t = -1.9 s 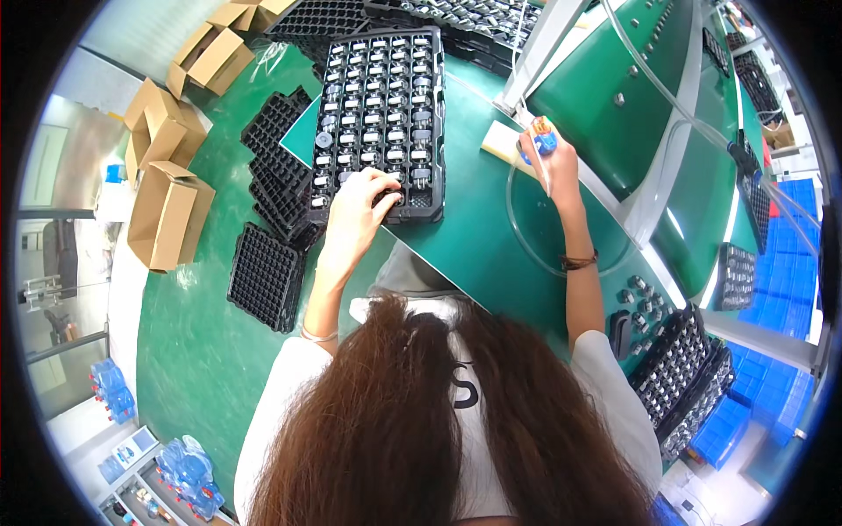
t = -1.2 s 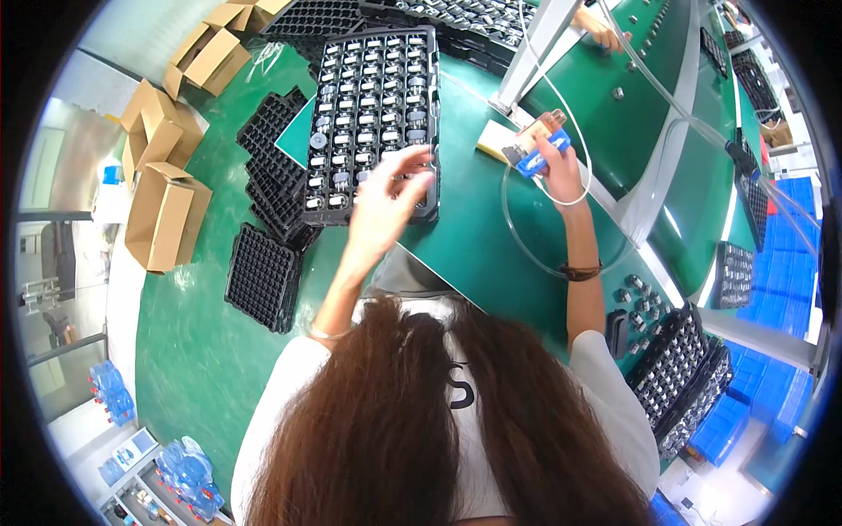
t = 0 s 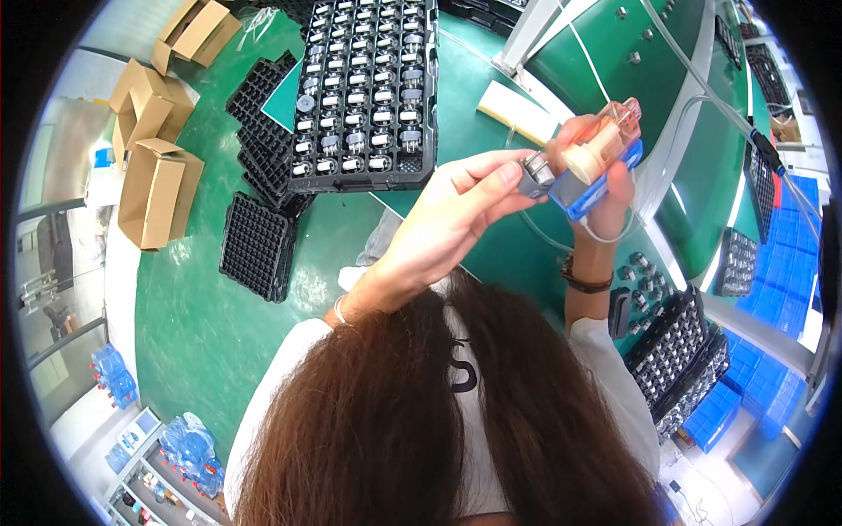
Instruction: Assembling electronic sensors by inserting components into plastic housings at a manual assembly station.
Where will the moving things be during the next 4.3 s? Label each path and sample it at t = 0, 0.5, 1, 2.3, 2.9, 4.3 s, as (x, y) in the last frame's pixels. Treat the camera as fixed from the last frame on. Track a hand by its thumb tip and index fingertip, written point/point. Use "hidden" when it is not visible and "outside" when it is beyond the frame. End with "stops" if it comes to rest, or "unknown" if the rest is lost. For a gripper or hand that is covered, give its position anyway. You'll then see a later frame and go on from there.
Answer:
beige tester with blue battery: (599, 160) (587, 167) (557, 122) (532, 102) (532, 101) (545, 145)
small grey and metal sensor: (535, 175) (532, 173) (511, 126) hidden hidden (663, 69)
small grey and metal sensor: (379, 163) (379, 163) (379, 163) (384, 160) (414, 192) (517, 144)
left hand: (512, 159)/(545, 159) (529, 192)/(532, 153) (471, 152)/(469, 116) (374, 163)/(374, 154) (400, 181)/(405, 169) (500, 147)/(505, 138)
right hand: (627, 170)/(567, 126) (579, 182)/(567, 124) (539, 130)/(539, 108) (554, 138)/(566, 126) (510, 106)/(541, 82) (550, 130)/(534, 124)

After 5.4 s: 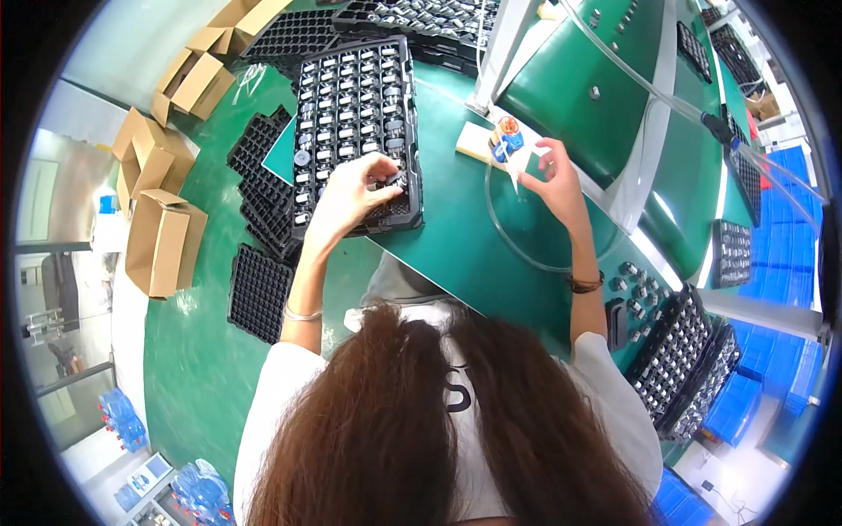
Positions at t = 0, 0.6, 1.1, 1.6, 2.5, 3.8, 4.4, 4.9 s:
beige tester with blue battery: (505, 139) (515, 132) (601, 105) (521, 156) (520, 146) (507, 142) (507, 144) (502, 139)
small grey and metal sensor: (393, 180) (425, 185) (453, 171) (467, 171) (492, 152) hidden hidden hidden
left hand: (395, 190)/(394, 165) (411, 183)/(425, 173) (443, 175)/(451, 161) (459, 174)/(463, 159) (449, 171)/(447, 150) (375, 194)/(372, 185) (372, 191)/(370, 178) (366, 188)/(366, 175)
right hand: (519, 174)/(538, 145) (496, 133)/(511, 121) (587, 98)/(600, 102) (516, 147)/(509, 138) (518, 135)/(509, 130) (531, 177)/(544, 151) (501, 162)/(517, 131) (493, 154)/(504, 144)

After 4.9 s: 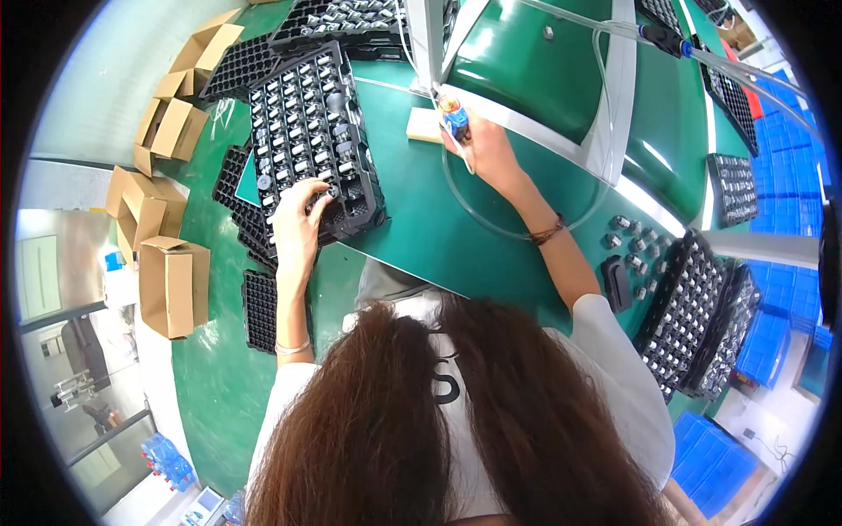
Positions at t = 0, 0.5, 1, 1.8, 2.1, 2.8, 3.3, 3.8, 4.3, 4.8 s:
beige tester with blue battery: (454, 117) (460, 118) (456, 115) (456, 116) (457, 116) (558, 57) (530, 83) (471, 142) (473, 131) (491, 156)
small grey and metal sensor: (330, 192) (325, 186) (330, 188) (333, 185) (326, 183) (360, 164) (408, 157) (428, 153) (435, 143) (422, 178)
left hand: (327, 198)/(324, 185) (319, 193)/(318, 178) (329, 195)/(331, 181) (332, 193)/(332, 178) (326, 188)/(325, 174) (348, 174)/(362, 155) (399, 160)/(407, 145) (431, 161)/(427, 143) (426, 156)/(431, 139) (420, 182)/(436, 155)
right hand: (446, 135)/(456, 121) (449, 132)/(461, 121) (447, 130)/(463, 120) (447, 131)/(461, 119) (439, 130)/(460, 104) (540, 54)/(554, 50) (541, 65)/(530, 63) (469, 126)/(452, 121) (475, 113)/(458, 113) (520, 120)/(465, 116)

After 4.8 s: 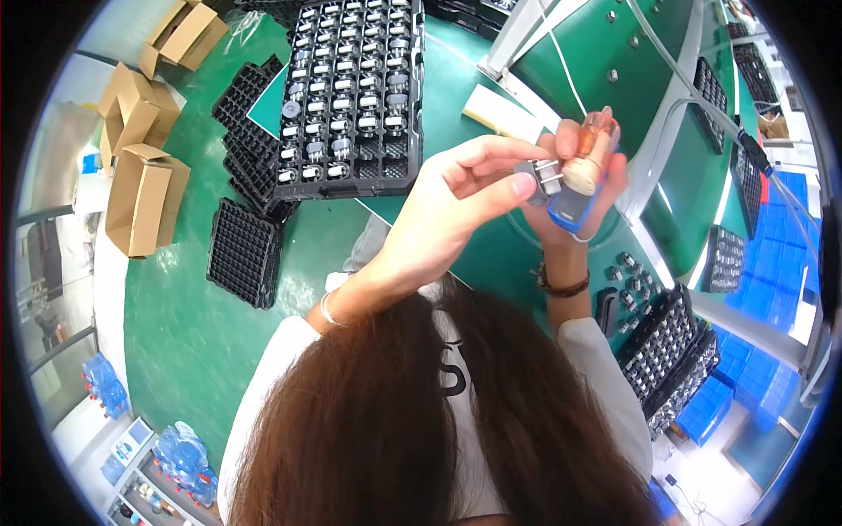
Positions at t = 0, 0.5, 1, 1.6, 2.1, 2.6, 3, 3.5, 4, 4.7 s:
beige tester with blue battery: (583, 175) (595, 172) (588, 175) (584, 171) (557, 117) (528, 111) (515, 111) (522, 107) (619, 90) (546, 134)
small grey and metal sensor: (337, 170) (337, 170) (337, 170) (337, 170) (337, 170) (337, 170) (343, 171) (384, 169) (463, 132) (507, 133)
left hand: (526, 178)/(539, 154) (512, 168)/(530, 150) (525, 188)/(523, 153) (524, 198)/(524, 161) (398, 153)/(392, 128) (332, 177)/(334, 164) (329, 170)/(328, 163) (363, 160)/(363, 155) (441, 130)/(455, 119) (492, 133)/(497, 124)
right hand: (626, 157)/(579, 129) (653, 168)/(581, 127) (597, 177)/(571, 138) (589, 166)/(564, 138) (543, 109)/(543, 105) (506, 114)/(524, 105) (538, 149)/(558, 127) (502, 108)/(522, 99) (607, 79)/(620, 82) (546, 122)/(539, 109)

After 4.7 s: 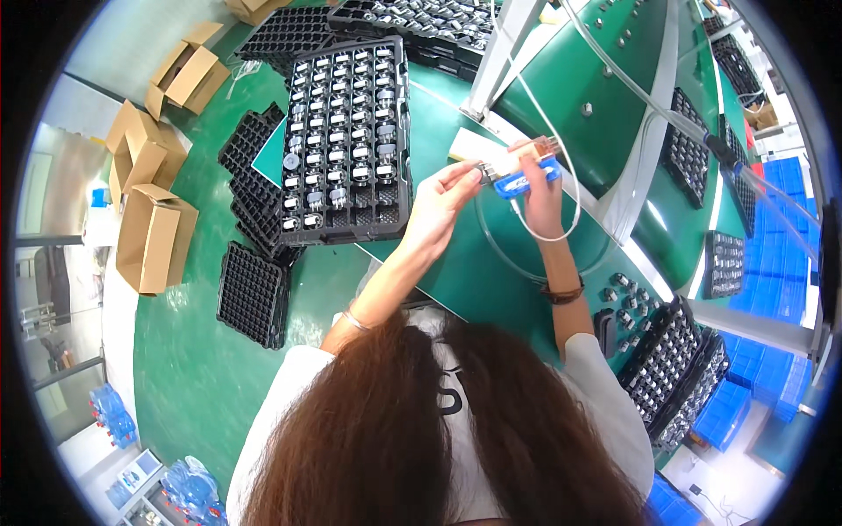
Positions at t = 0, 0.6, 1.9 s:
beige tester with blue battery: (525, 168) (515, 157) (522, 134)
small grey and metal sensor: (338, 197) (338, 197) (410, 187)
left hand: (473, 173)/(479, 163) (439, 187)/(434, 161) (394, 166)/(417, 166)
right hand: (524, 157)/(517, 145) (503, 153)/(505, 150) (507, 130)/(523, 120)

